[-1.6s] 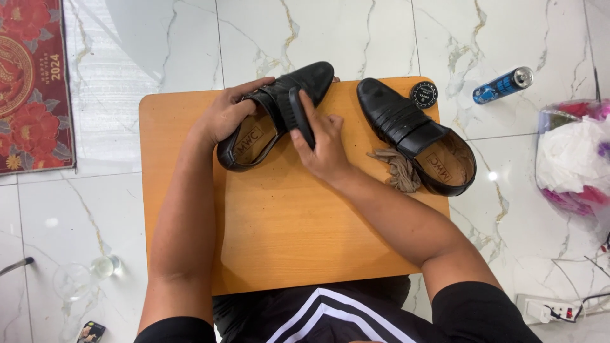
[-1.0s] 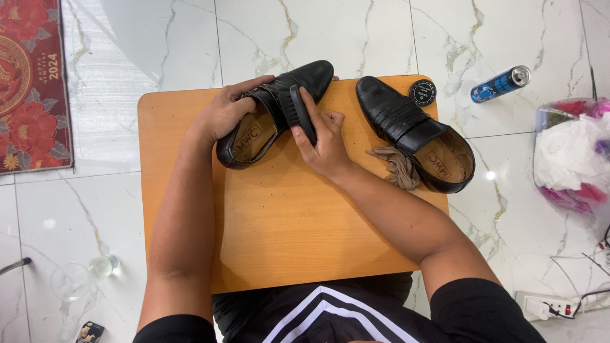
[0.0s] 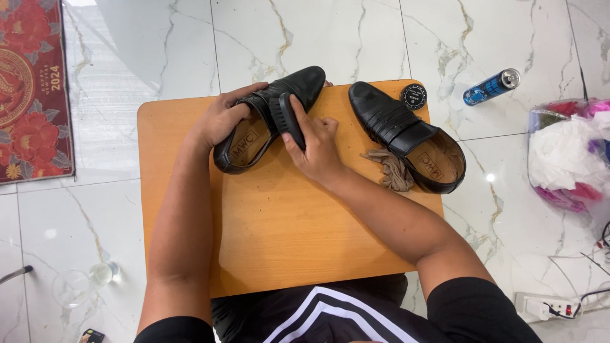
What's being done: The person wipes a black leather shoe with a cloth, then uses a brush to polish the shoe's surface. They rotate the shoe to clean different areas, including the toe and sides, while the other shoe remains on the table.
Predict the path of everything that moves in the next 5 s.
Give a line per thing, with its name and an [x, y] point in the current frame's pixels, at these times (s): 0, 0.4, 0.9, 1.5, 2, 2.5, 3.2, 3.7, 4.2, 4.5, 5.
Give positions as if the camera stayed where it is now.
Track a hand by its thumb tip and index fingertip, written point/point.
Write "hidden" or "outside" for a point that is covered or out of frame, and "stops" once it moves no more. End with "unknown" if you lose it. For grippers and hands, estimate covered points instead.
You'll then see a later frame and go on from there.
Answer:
black shoe brush: [289, 120] [295, 116] [302, 105] [290, 120] [297, 111] [289, 124] [294, 115] [296, 112] [290, 124] [293, 117] [285, 127]
right hand: [284, 132]/[291, 94] [288, 126]/[296, 89] [292, 118]/[302, 83] [283, 133]/[292, 95] [291, 126]/[300, 89] [284, 137]/[293, 98] [288, 130]/[296, 94] [290, 125]/[300, 90] [284, 134]/[292, 97] [285, 127]/[292, 91] [279, 134]/[286, 96]

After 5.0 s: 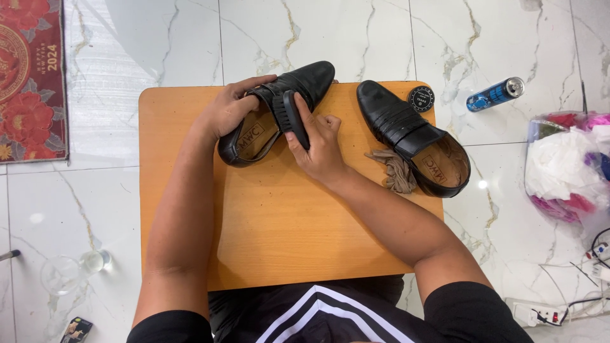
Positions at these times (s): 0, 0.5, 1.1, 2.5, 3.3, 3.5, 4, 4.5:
black shoe brush: [293, 119] [308, 102] [303, 109] [298, 115] [312, 102] [299, 119] [317, 98] [294, 118]
right hand: [286, 126]/[296, 88] [297, 114]/[309, 77] [295, 121]/[307, 84] [291, 123]/[300, 86] [302, 113]/[311, 78] [293, 129]/[303, 91] [305, 109]/[316, 76] [291, 124]/[299, 87]

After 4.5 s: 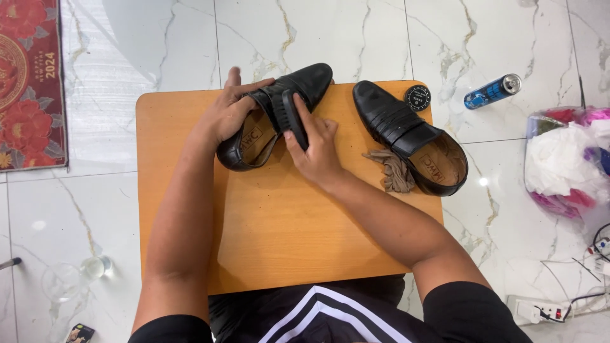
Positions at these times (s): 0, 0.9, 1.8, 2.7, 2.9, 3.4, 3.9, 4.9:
black leather shoe: [273, 112] [272, 112] [270, 111] [273, 112] [272, 114] [271, 114] [256, 122] [255, 77]
black shoe brush: [292, 119] [303, 108] [304, 105] [310, 101] [307, 103] [293, 120] [331, 95] [274, 147]
left hand: [255, 108]/[273, 80] [255, 111]/[273, 80] [251, 108]/[269, 79] [256, 105]/[272, 78] [254, 106]/[271, 77] [251, 112]/[271, 79] [244, 109]/[273, 90] [236, 88]/[254, 85]
right hand: [289, 125]/[296, 89] [296, 120]/[306, 84] [298, 118]/[309, 84] [299, 114]/[311, 80] [296, 118]/[309, 83] [287, 130]/[298, 91] [319, 100]/[346, 67] [269, 172]/[272, 127]

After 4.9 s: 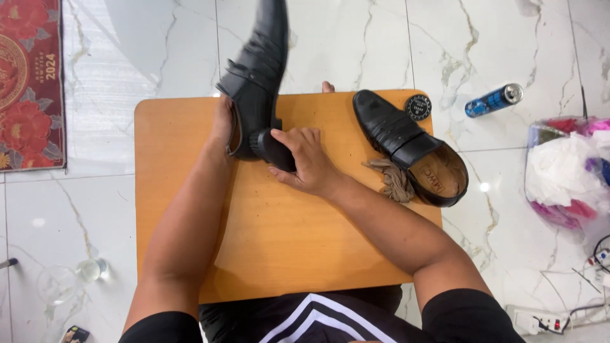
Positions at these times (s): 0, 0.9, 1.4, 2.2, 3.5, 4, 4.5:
black leather shoe: [256, 81] [191, 78] [274, 125] [251, 130] [266, 119] stops
black shoe brush: [274, 150] [284, 141] [311, 144] [326, 99] [299, 118] [292, 123] [298, 121]
left hand: [237, 92]/[255, 88] [209, 85]/[231, 66] [270, 139]/[281, 98] [208, 132]/[232, 112] [232, 122]/[237, 87] [233, 122]/[243, 96] [234, 124]/[241, 94]
right hand: [268, 174]/[272, 130] [283, 142]/[281, 150] [315, 108]/[295, 137] [324, 108]/[343, 76] [287, 132]/[304, 97] [283, 141]/[299, 101] [291, 132]/[301, 100]

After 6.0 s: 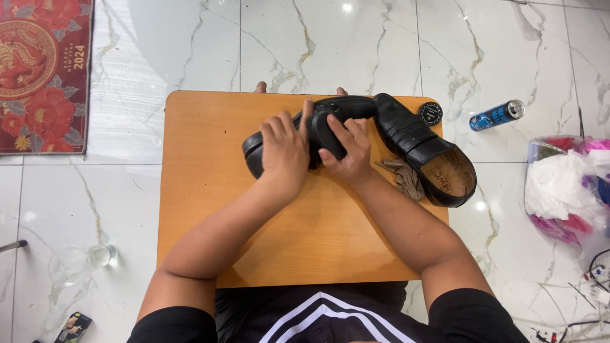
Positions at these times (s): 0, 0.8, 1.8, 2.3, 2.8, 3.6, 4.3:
black leather shoe: [305, 131] [281, 128] [288, 120] [291, 132] stops
black shoe brush: [326, 134] [342, 108] [324, 115] [331, 117] [339, 113] [337, 112] [334, 115]
left hand: [300, 140]/[298, 107] [261, 144]/[269, 101] [265, 126]/[274, 98] [279, 141]/[278, 117] [271, 140]/[285, 100] [264, 141]/[283, 100] [265, 138]/[283, 101]
right hand: [312, 151]/[322, 106] [330, 118]/[362, 84] [315, 130]/[336, 92] [321, 127]/[338, 91] [328, 118]/[347, 87] [329, 123]/[347, 93] [326, 124]/[342, 94]

